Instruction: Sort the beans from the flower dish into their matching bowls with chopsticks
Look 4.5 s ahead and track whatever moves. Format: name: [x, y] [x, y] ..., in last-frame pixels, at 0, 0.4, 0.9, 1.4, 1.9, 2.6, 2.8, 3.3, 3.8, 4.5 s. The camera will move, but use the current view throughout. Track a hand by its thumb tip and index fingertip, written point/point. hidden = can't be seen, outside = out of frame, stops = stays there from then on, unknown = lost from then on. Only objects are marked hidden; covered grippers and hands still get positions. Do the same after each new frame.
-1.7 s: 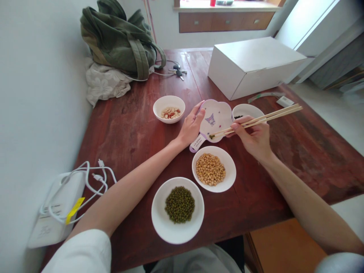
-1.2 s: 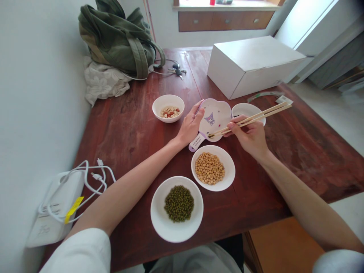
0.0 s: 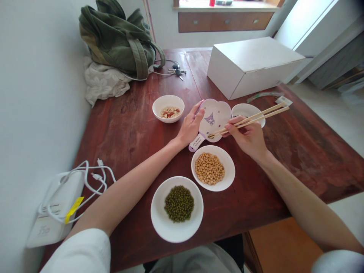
pair of wooden chopsticks: [249, 121] [251, 121] [251, 120] [251, 119] [251, 119] [251, 119] [252, 117] [257, 115] [251, 118] [251, 119]
right hand: [225, 126]/[225, 129] [226, 126]/[226, 129] [226, 126]/[227, 128] [225, 126]/[226, 128] [224, 126]/[225, 127] [224, 125]/[226, 127] [228, 123]/[228, 125] [230, 122]/[231, 123] [227, 124]/[228, 125] [226, 125]/[228, 125]

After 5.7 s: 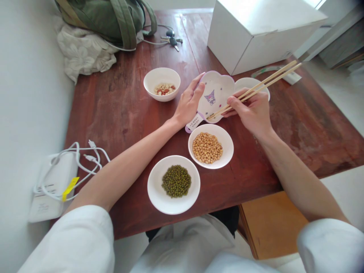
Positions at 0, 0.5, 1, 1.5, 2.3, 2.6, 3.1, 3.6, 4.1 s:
purple and white flower-shaped dish: [214, 96] [212, 94] [198, 96] [189, 116] [169, 156] stops
pair of wooden chopsticks: [254, 90] [271, 88] [282, 105] [259, 151] [245, 165] [243, 168] [247, 166] [247, 164] [253, 162]
small cluster of green mung beans: [211, 117] [210, 114] [196, 122] [187, 142] [168, 181] stops
left hand: [203, 85]/[208, 74] [197, 79]/[203, 72] [178, 71]/[187, 74] unknown
right hand: [226, 98]/[228, 103] [240, 91]/[239, 96] [236, 110]/[236, 108] [209, 158]/[207, 161] [210, 175]/[205, 181] [210, 179]/[206, 182] [210, 180]/[207, 182] [213, 182]/[209, 186] [219, 182]/[215, 184]

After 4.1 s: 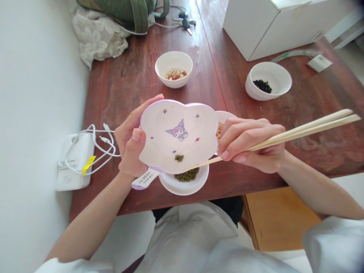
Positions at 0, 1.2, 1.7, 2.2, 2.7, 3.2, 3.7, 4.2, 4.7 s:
purple and white flower-shaped dish: [179, 135] [178, 139] [177, 140] [177, 139] [173, 138] [170, 137] stops
pair of wooden chopsticks: [270, 142] [252, 156] [251, 154] [248, 155] [248, 158] [246, 154] [247, 157] [245, 151] [245, 157]
left hand: [134, 126]/[159, 98] [142, 133]/[161, 103] [142, 140]/[162, 106] [142, 139]/[161, 105] [139, 136]/[160, 102] [132, 134]/[158, 102] [134, 135]/[159, 99] [131, 133]/[156, 101] [131, 134]/[155, 99]
right hand: [230, 162]/[226, 164] [219, 163]/[216, 165] [229, 164]/[223, 168] [216, 160]/[213, 164] [216, 163]/[213, 166] [219, 157]/[216, 158] [216, 161]/[212, 164] [223, 154]/[213, 156] [214, 161]/[211, 163]

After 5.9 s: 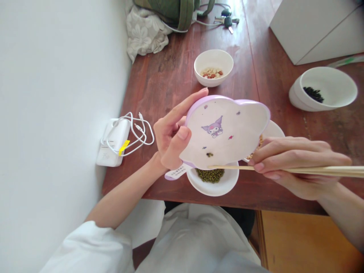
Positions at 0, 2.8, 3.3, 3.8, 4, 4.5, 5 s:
purple and white flower-shaped dish: [222, 130] outside [283, 49] [267, 64] [264, 76] [260, 89] [261, 91]
pair of wooden chopsticks: [299, 170] outside outside outside outside outside outside
left hand: [187, 124]/[206, 92] outside [287, 8]/[281, 13] [252, 44]/[258, 38] [253, 54]/[254, 49] [251, 70]/[254, 61] [246, 79]/[253, 66]
right hand: [259, 167]/[258, 171] outside outside outside outside outside outside

